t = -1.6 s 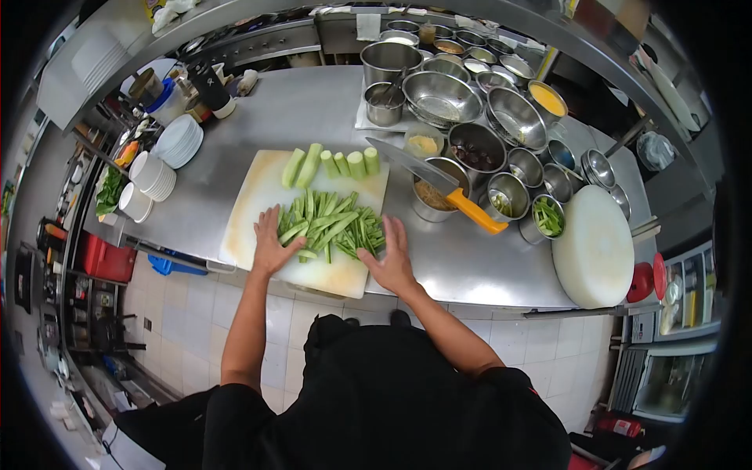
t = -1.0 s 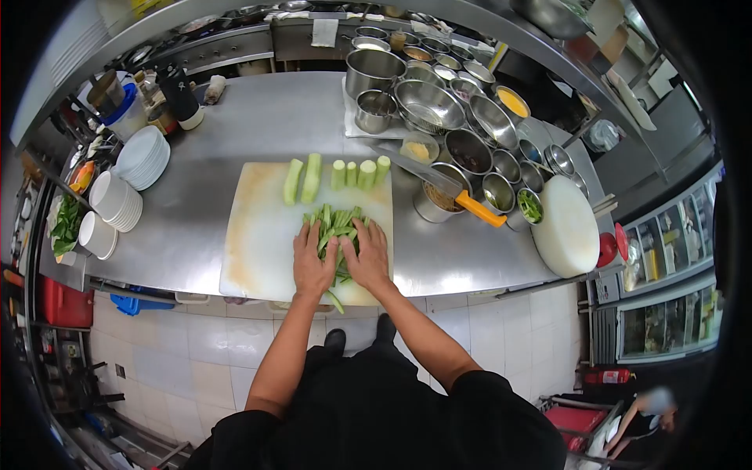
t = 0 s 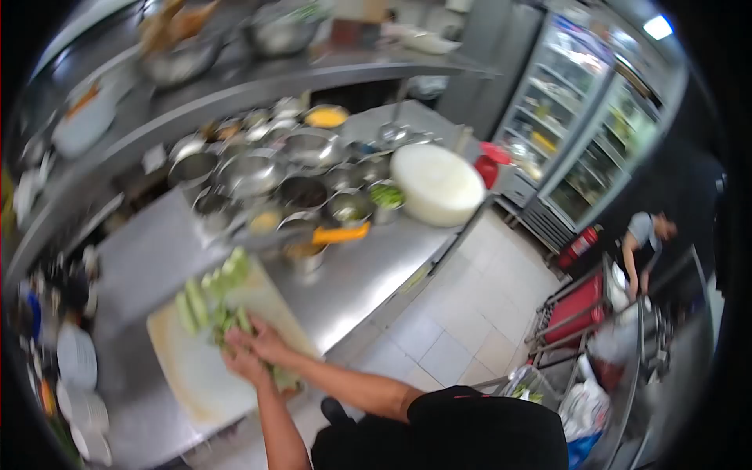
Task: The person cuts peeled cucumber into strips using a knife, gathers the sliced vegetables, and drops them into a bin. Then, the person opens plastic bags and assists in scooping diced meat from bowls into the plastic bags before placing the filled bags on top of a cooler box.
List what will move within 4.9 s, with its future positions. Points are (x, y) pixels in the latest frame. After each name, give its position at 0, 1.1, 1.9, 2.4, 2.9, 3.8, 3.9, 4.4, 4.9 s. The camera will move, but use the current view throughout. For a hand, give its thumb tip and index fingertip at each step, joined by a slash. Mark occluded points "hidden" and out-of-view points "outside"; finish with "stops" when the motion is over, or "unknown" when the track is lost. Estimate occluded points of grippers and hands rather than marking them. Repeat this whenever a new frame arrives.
large bunch of cucumber peels: (233, 325) (511, 328) (527, 401) stops
small bunch of cucumber peels: hidden hidden hidden (251, 338) (251, 338) (293, 301) (325, 307) (463, 320) (542, 319)
left hand: (231, 334)/(229, 327) (540, 346)/(530, 341) (565, 388)/(560, 390) (489, 390)/(487, 382) (322, 397)/(292, 392) (300, 314)/(295, 303) (317, 317)/(311, 303) (453, 328)/(451, 322) (551, 318)/(548, 322)
right hand: (234, 331)/(234, 317) (568, 354)/(564, 342) (566, 420)/(561, 418) (542, 399)/(540, 399) (433, 387)/(429, 388) (305, 306)/(291, 305) (321, 314)/(308, 315) (438, 330)/(432, 328) (545, 323)/(539, 318)

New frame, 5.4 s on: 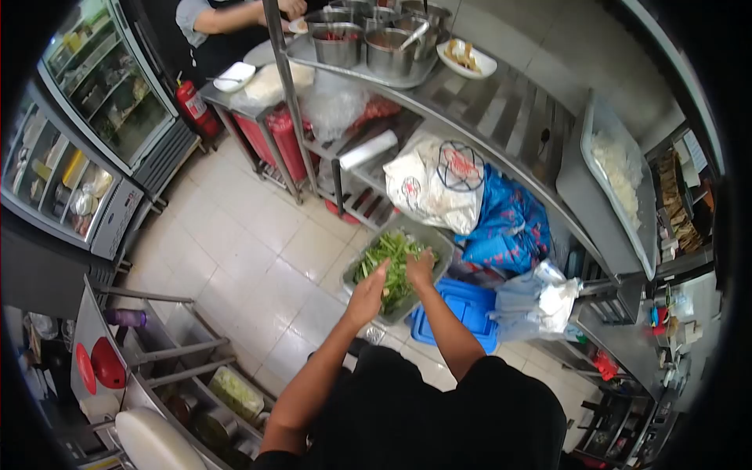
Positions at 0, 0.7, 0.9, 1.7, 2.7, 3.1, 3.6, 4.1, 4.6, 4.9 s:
left hand: (383, 273)/(387, 261) (219, 346)/(216, 342) (206, 332)/(205, 328) (136, 244)/(131, 250) (90, 246)/(91, 254) (68, 263)/(73, 269) (67, 314)/(73, 323) (67, 355)/(70, 364) (70, 392)/(76, 398) (67, 405)/(71, 405)
right hand: (411, 254)/(431, 246) (293, 276)/(311, 299) (274, 267)/(291, 291) (198, 198)/(202, 200) (126, 210)/(128, 209) (92, 246)/(101, 242) (83, 280)/(87, 276) (76, 332)/(80, 326) (68, 379)/(74, 376) (70, 403)/(75, 400)

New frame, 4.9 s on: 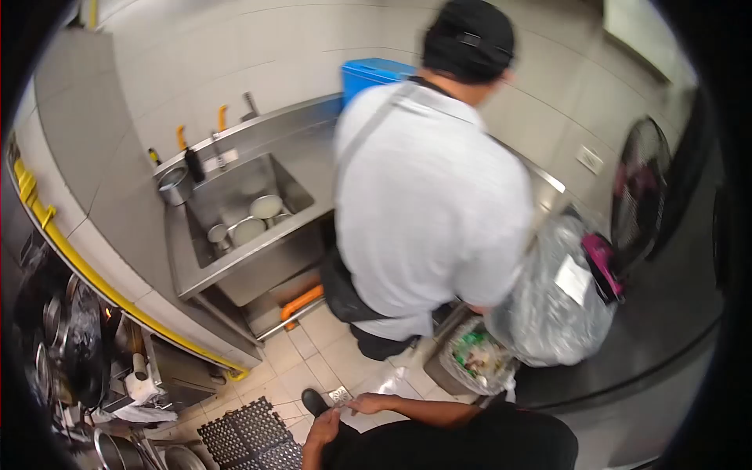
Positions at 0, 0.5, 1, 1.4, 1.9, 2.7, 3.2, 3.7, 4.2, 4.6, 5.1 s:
left hand: (340, 411)/(337, 406) (245, 331)/(251, 329) (241, 308)/(241, 294) (275, 348)/(285, 335) (430, 451)/(439, 444) unknown
right hand: (343, 402)/(353, 413) (293, 318)/(298, 325) (256, 272)/(258, 296) (299, 337)/(291, 355) (451, 465)/(454, 458) unknown

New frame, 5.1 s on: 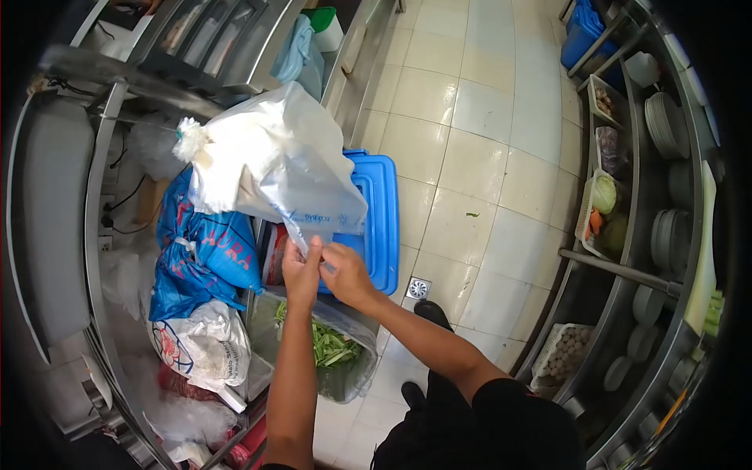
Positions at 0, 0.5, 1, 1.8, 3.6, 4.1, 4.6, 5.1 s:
clear plastic bag with blue print: (313, 188) (304, 202) (331, 218) (317, 238) hidden outside outside outside
left hand: (311, 240)/(306, 227) (277, 251)/(271, 239) (306, 267)/(324, 259) (311, 282)/(302, 274) unknown
right hand: (320, 260)/(320, 251) (325, 245)/(333, 230) (355, 279)/(360, 271) (345, 282)/(354, 253) unknown

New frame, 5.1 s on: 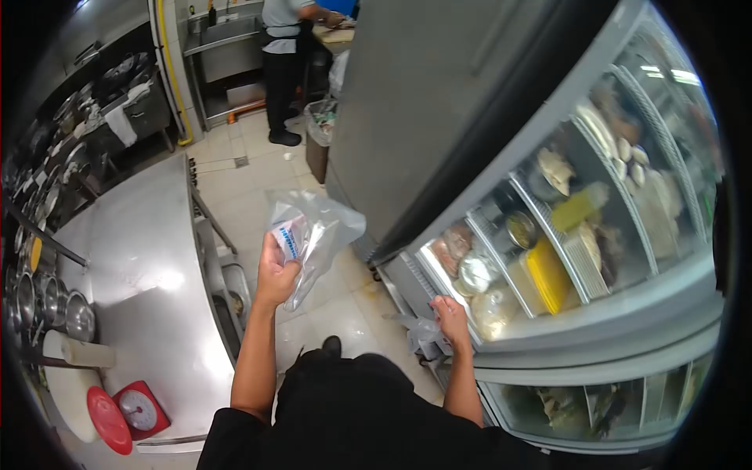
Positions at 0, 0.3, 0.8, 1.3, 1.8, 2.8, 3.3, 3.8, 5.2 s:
clear plastic bag with blue print: (313, 237) (283, 166) (256, 138) (261, 92) (265, 80) (280, 75) (278, 76) (273, 68) (222, 13)
crumpled clear plastic bag: (423, 331) (363, 210) (316, 55) (344, 12) (379, 11) (391, 43) (387, 35) stops
left hand: (297, 265)/(292, 227) (256, 198)/(248, 165) (236, 142)/(236, 131) (248, 88)/(254, 84) (258, 77)/(258, 78) (270, 70)/(269, 72) (269, 71)/(269, 73) (264, 61)/(263, 65) (213, 3)/(213, 1)
right hand: (439, 297)/(432, 308) (373, 204)/(373, 196) (311, 65)/(322, 59) (346, 21)/(356, 18) (381, 20)/(388, 15) (390, 43)/(399, 48) (396, 29)/(400, 39) (401, 15)/(403, 21) (228, 14)/(223, 22)

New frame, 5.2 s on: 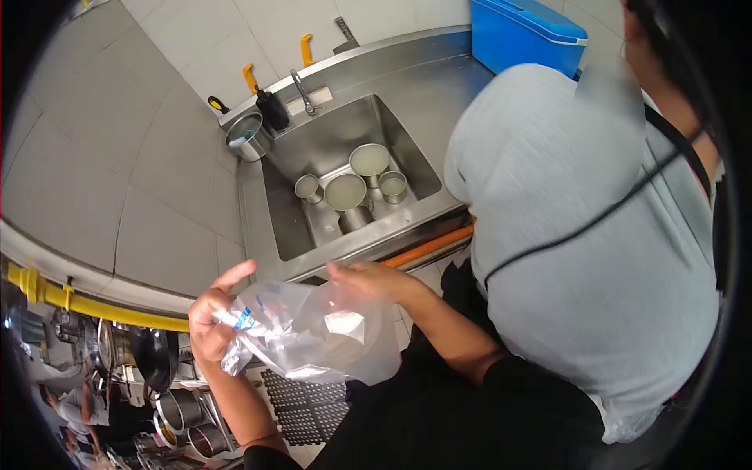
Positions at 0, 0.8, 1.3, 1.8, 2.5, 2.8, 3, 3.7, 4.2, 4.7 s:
clear plastic bag with blue print: (311, 331) (327, 105) (308, 112) (311, 103) (316, 112) (317, 104) (332, 90) (464, 74) (476, 91) (483, 94)
left hand: (235, 327)/(231, 319) (303, 129)/(300, 123) (238, 130)/(248, 124) (245, 80)/(252, 81) (294, 113)/(273, 106) (288, 136)/(279, 125) (298, 130)/(308, 134) (439, 94)/(434, 90) (460, 116)/(452, 107) (476, 128)/(472, 121)
right hand: (330, 271)/(325, 290) (312, 107)/(314, 117) (354, 81)/(360, 87) (386, 66)/(401, 46) (345, 103)/(342, 96) (344, 70)/(338, 66) (361, 57)/(359, 49) (502, 74)/(501, 75) (516, 103)/(517, 105) (518, 107)/(519, 108)

